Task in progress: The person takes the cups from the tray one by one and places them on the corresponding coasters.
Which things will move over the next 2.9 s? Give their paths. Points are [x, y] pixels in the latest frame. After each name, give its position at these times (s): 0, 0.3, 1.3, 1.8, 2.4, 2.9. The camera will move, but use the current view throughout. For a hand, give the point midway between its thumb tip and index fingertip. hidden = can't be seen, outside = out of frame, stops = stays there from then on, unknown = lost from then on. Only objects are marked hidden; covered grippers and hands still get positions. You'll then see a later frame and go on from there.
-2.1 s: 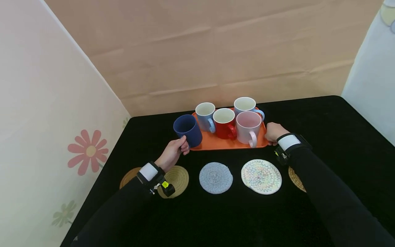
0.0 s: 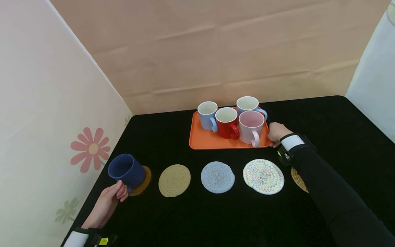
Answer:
left hand: [120, 191] [121, 192] [119, 192] [121, 192] [129, 154] [206, 127]

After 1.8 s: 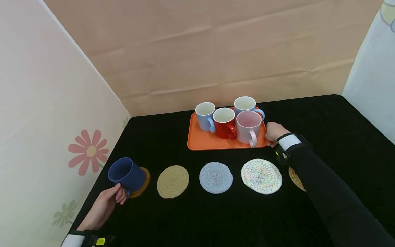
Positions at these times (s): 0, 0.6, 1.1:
left hand: [119, 193] [127, 155] [204, 128]

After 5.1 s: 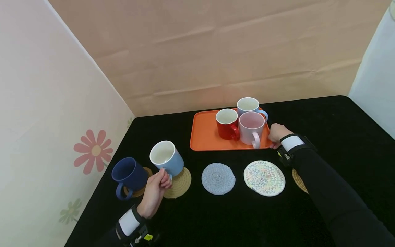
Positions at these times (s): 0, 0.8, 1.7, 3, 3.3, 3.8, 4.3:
light blue mug with white inside: [167, 158] [166, 169] [168, 171] stops
left hand: [165, 177] [164, 189] [166, 191] [170, 192] [159, 183] [189, 162] unknown

